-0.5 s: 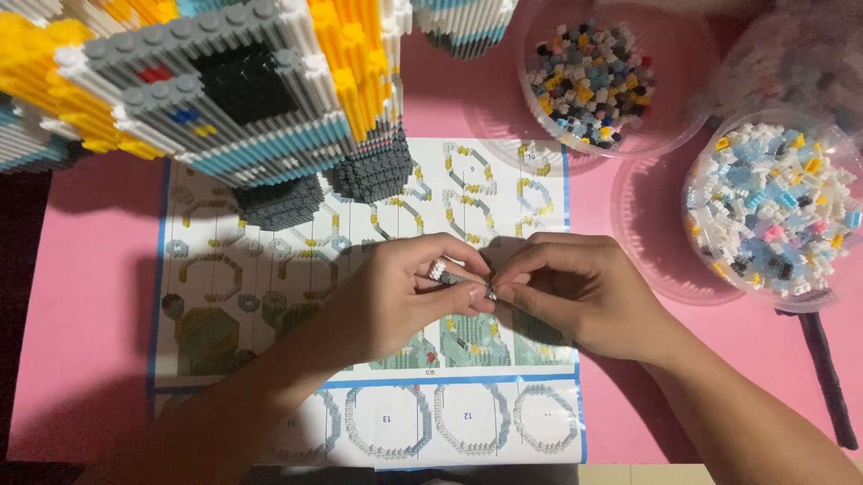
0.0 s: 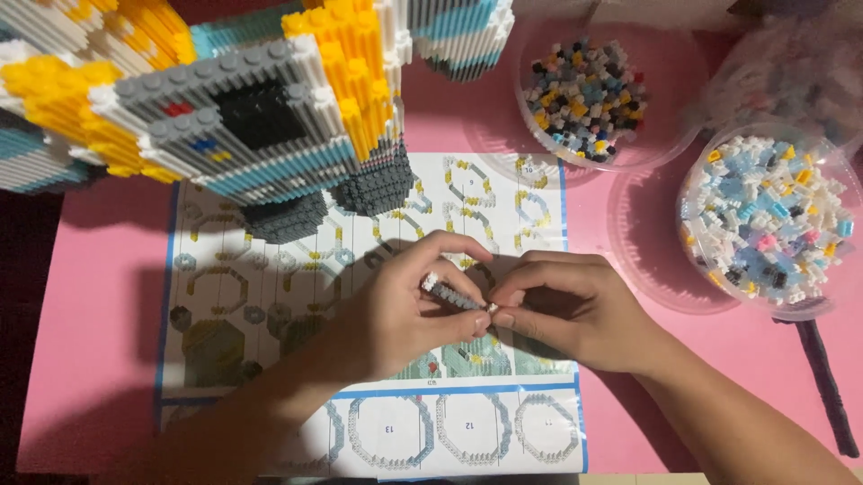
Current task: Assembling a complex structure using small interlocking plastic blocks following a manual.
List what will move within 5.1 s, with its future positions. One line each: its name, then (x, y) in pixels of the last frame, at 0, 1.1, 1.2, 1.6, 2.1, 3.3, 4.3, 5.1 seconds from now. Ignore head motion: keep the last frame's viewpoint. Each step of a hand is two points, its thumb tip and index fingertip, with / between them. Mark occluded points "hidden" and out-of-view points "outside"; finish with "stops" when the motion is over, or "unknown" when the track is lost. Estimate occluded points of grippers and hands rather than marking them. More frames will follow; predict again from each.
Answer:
gray block strip with white ends: (454, 295) (468, 299) (474, 294) (495, 296) (498, 295) (453, 309) (450, 288) (532, 342)
left hand: (476, 321)/(484, 255) (489, 321)/(474, 273) (484, 314)/(471, 276) (479, 305)/(476, 307) (480, 308)/(466, 314) (472, 327)/(484, 308) (463, 304)/(491, 279) (551, 357)/(582, 358)
right hand: (494, 316)/(488, 308) (503, 308)/(512, 315) (511, 301)/(515, 311) (518, 303)/(523, 307) (519, 298)/(529, 304) (563, 334)/(562, 331) (626, 118)/(616, 114) (638, 131)/(630, 136)

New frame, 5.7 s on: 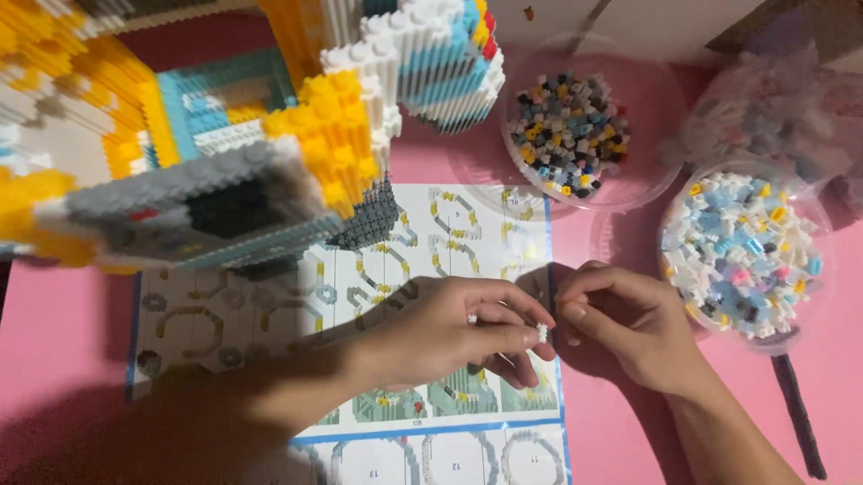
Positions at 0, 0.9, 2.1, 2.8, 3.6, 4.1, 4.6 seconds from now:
gray block strip with white ends: (507, 326) (500, 321) (502, 323) (501, 327) (500, 335) (503, 341) (499, 347)
small yellow block: hidden hidden (546, 325) (543, 329) (543, 334) (545, 339) (549, 353)
left hand: (531, 338)/(550, 329) (533, 324)/(537, 325) (535, 327)/(538, 330) (535, 329)/(538, 336) (542, 343)/(540, 346) (544, 351)/(542, 349) (548, 364)/(539, 359)
right hand: (566, 313)/(561, 310) (563, 331)/(561, 325) (557, 331)/(551, 329) (550, 333)/(553, 334) (547, 341)/(551, 342) (545, 342)/(551, 343) (554, 369)/(551, 354)

